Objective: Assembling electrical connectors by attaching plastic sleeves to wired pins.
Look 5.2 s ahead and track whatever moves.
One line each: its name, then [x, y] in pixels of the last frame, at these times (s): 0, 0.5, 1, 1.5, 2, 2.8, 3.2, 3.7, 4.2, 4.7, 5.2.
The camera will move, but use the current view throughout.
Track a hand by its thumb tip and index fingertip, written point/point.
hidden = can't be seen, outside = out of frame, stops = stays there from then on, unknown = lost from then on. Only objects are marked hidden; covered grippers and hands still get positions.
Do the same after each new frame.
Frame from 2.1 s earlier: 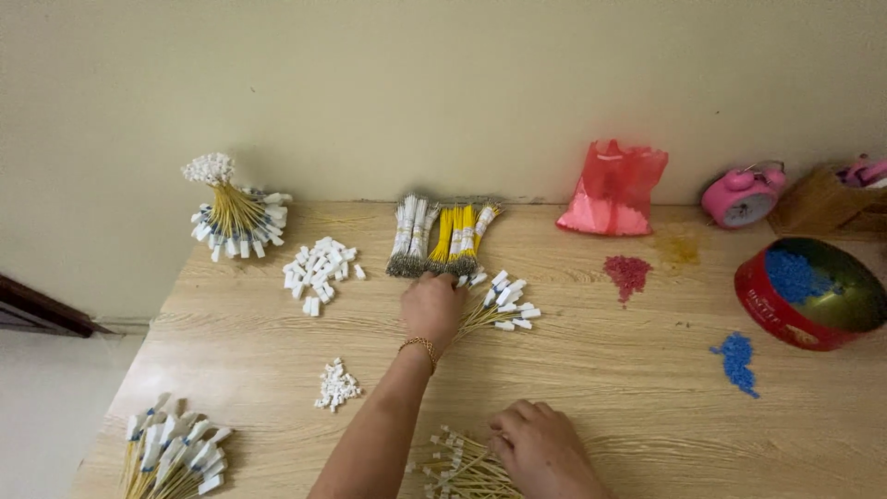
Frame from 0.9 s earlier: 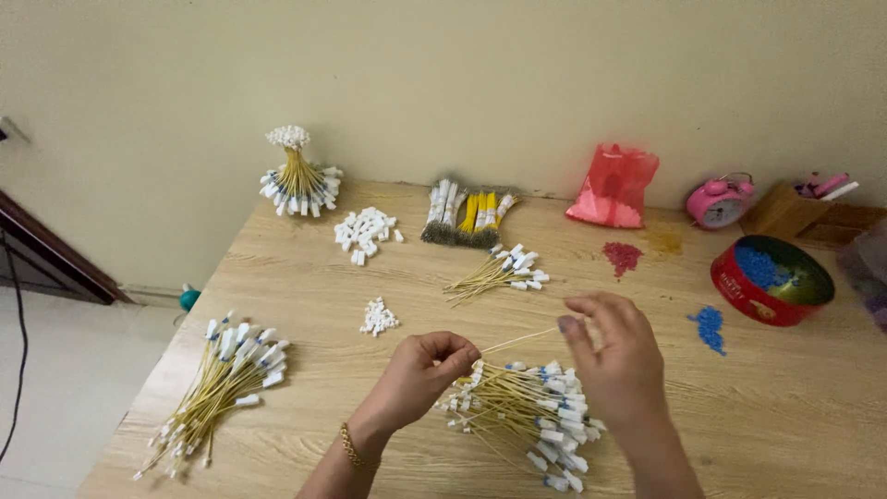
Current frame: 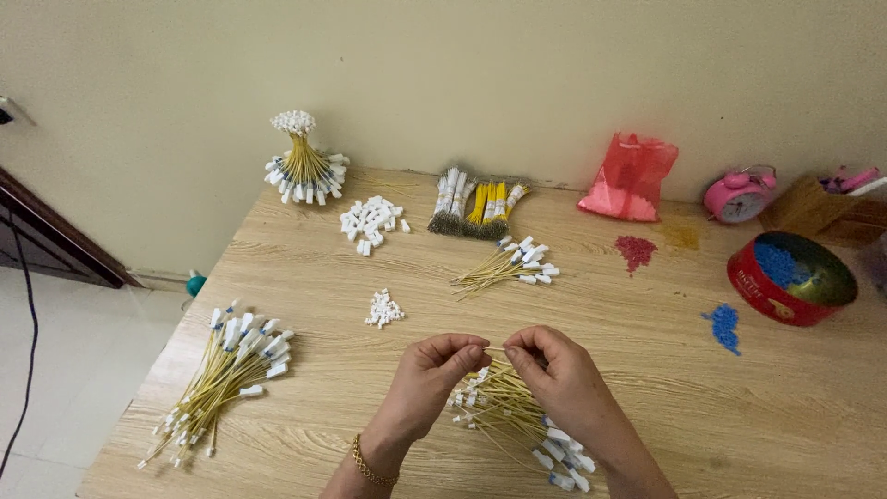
yellow wire with white sleeve: [499, 349] [499, 347] [482, 353] [509, 345] [510, 347] [501, 354] [514, 360] [520, 364] [517, 360] [512, 353] [511, 348]
small white plastic connector: hidden hidden hidden hidden [467, 335] [486, 352] [480, 350] [484, 353] [490, 354] [483, 350] hidden
left hand: [475, 352]/[486, 348] [478, 346]/[488, 343] [467, 350]/[469, 358] [406, 319]/[406, 317] [461, 337]/[467, 330] [478, 355]/[485, 353] [467, 347]/[478, 342] [471, 349]/[481, 344] stops
right hand: [509, 351]/[511, 351] [507, 353]/[507, 356] [493, 360]/[494, 357] [490, 351]/[488, 350] [498, 351]/[496, 354] [498, 359]/[497, 363] [500, 360]/[501, 365] [501, 360]/[503, 366] [498, 358]/[504, 362] [493, 352]/[497, 358] [500, 339]/[502, 341]

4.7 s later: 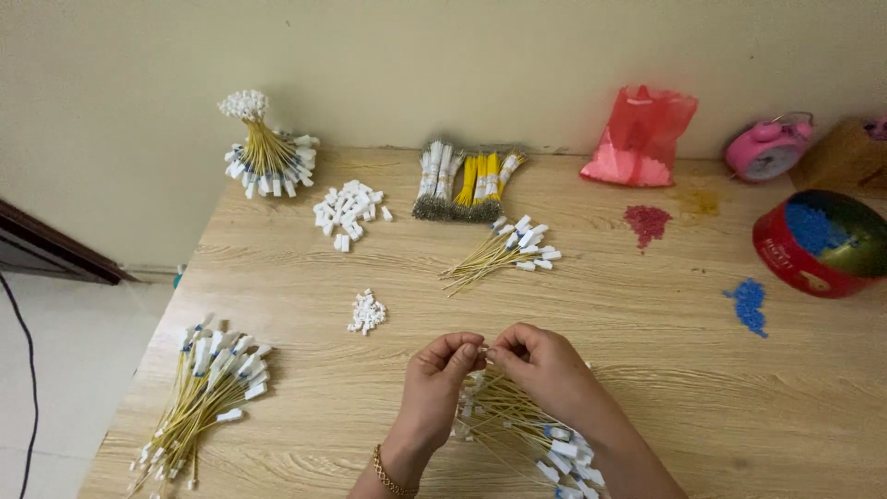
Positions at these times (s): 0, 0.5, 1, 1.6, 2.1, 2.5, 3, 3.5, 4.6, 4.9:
yellow wire with white sleeve: hidden hidden [507, 261] [525, 283] [536, 362] [530, 367] [498, 365] [498, 368] [524, 371] [530, 375]
small white plastic connector: [482, 348] hidden hidden hidden hidden [470, 332] stops
left hand: [471, 348]/[480, 342] [473, 350]/[481, 346] [467, 352]/[469, 350] [474, 359]/[471, 342] [530, 371]/[527, 366] [491, 366]/[492, 366] [468, 366]/[485, 362] [475, 373]/[489, 369] [354, 327]/[352, 321] [366, 336]/[367, 334]
right hand: [493, 353]/[498, 358] [501, 335]/[504, 335] [518, 275]/[522, 257] [548, 297]/[551, 278] [563, 382]/[562, 362] [543, 375]/[546, 346] [508, 373]/[508, 372] [506, 373]/[507, 379] [503, 378]/[503, 380] [510, 379]/[510, 382]

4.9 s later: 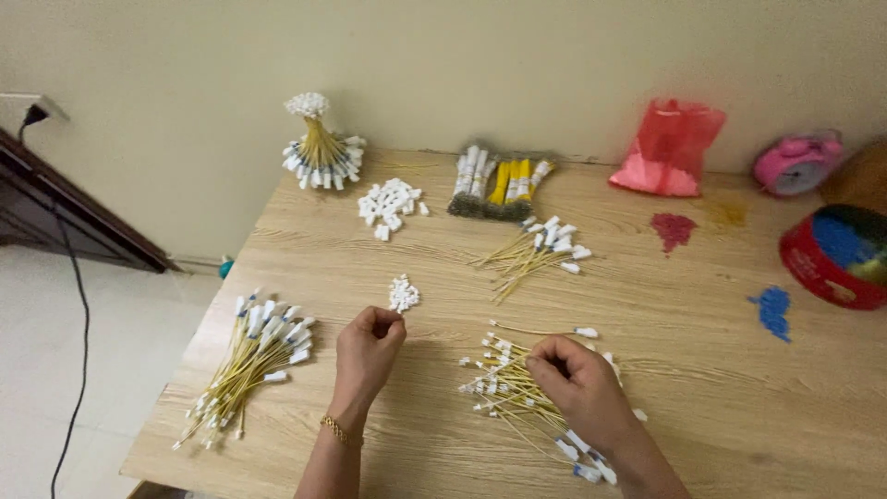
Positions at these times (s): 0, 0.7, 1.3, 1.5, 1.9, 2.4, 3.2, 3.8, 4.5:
yellow wire with white sleeve: hidden hidden hidden hidden hidden hidden [556, 247] [576, 335] [533, 343]
small white plastic connector: [399, 316] [518, 356] [512, 363] [513, 362] [517, 365] hidden hidden hidden hidden
left hand: [398, 322]/[399, 320] [499, 351]/[510, 345] [504, 365]/[512, 355] [506, 364]/[513, 355] [510, 365]/[517, 360] [507, 355]/[513, 351] [506, 320]/[496, 292] [505, 348]/[507, 349] [482, 331]/[501, 335]
right hand: [532, 366]/[532, 370] [536, 366]/[538, 373] [531, 370]/[534, 374] [531, 370]/[537, 375] [528, 367]/[532, 375] [542, 334]/[548, 336] [592, 258]/[595, 243] [627, 345]/[631, 325] [537, 347]/[533, 347]

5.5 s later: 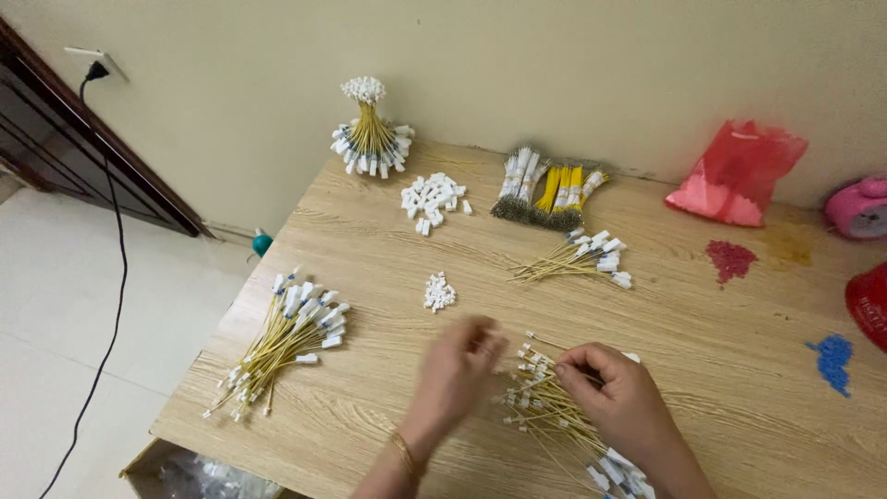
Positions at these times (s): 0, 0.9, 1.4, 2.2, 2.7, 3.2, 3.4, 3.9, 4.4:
yellow wire with white sleeve: [582, 371] [575, 372] [590, 379] [592, 386] [563, 357] hidden hidden hidden hidden
yellow wire with white sleeve: hidden hidden hidden hidden hidden [587, 272] [596, 274] [634, 309] [590, 370]
small white plastic connector: hidden [521, 348] [547, 365] [554, 374] [555, 356] hidden hidden hidden hidden
left hand: [500, 338]/[492, 329] [513, 351]/[516, 344] [538, 367]/[543, 360] [541, 373]/[548, 367] [541, 362]/[547, 360] [530, 346]/[529, 339] [541, 321]/[537, 300] [583, 346]/[593, 313] [578, 377]/[577, 385]
right hand: [558, 370]/[562, 372] [557, 371]/[557, 378] [571, 377]/[572, 381] [571, 383]/[574, 385] [571, 355]/[571, 357] [612, 287]/[625, 285] [626, 300]/[639, 295] [650, 324]/[660, 316] [624, 396]/[637, 382]

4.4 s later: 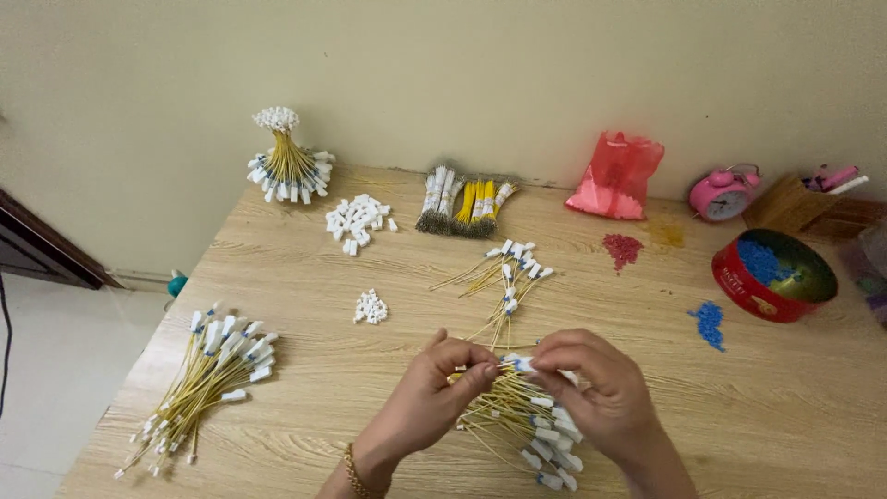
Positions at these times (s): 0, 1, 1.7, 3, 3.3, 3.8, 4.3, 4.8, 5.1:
yellow wire with white sleeve: [502, 363] [486, 366] [505, 371] [513, 374] [514, 378] [516, 389] hidden hidden hidden
yellow wire with white sleeve: [488, 327] [488, 327] [488, 327] [488, 327] [488, 327] [488, 327] [488, 327] [508, 330] [523, 358]
small white plastic connector: hidden hidden hidden [476, 364] [481, 370] [488, 382] hidden hidden hidden
left hand: [493, 371]/[494, 379] [468, 370]/[480, 363] [358, 332]/[346, 320] [463, 362]/[473, 356] [468, 369]/[479, 364] [478, 381]/[484, 378] [467, 346]/[464, 337] [497, 337]/[492, 316] [501, 362]/[503, 363]
right hand: [532, 381]/[539, 366] [495, 372]/[492, 372] [486, 376]/[486, 377] [497, 374]/[502, 378] [498, 380]/[504, 382] [495, 388]/[498, 395] [527, 319]/[524, 312] [510, 337]/[514, 326] [553, 365]/[545, 351]

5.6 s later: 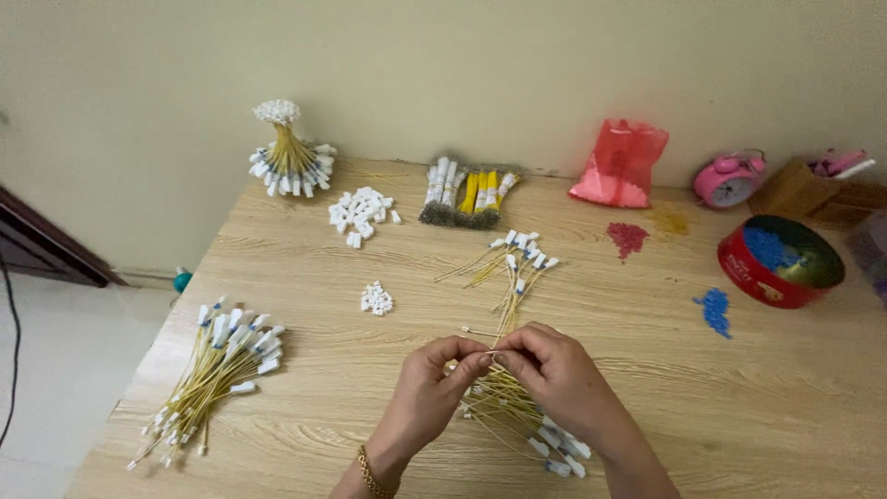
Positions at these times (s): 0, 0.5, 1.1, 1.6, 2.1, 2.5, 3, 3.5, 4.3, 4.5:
yellow wire with white sleeve: [496, 352] [493, 353] [508, 354] [498, 351] [509, 354] [516, 361] stops
small white plastic connector: hidden hidden hidden hidden [388, 324] [470, 348] [472, 354] [475, 363] [483, 361] [485, 360]
left hand: [484, 358]/[490, 357] [482, 356]/[486, 360] [373, 327]/[366, 317] [368, 317]/[361, 315] [386, 331]/[388, 320] [461, 353]/[464, 341] [463, 359]/[468, 345] [468, 366]/[475, 353] stops
right hand: [502, 356]/[503, 354] [497, 359]/[497, 359] [490, 358]/[488, 361] [479, 355]/[476, 354] [489, 355]/[490, 360] [501, 364]/[502, 367] stops

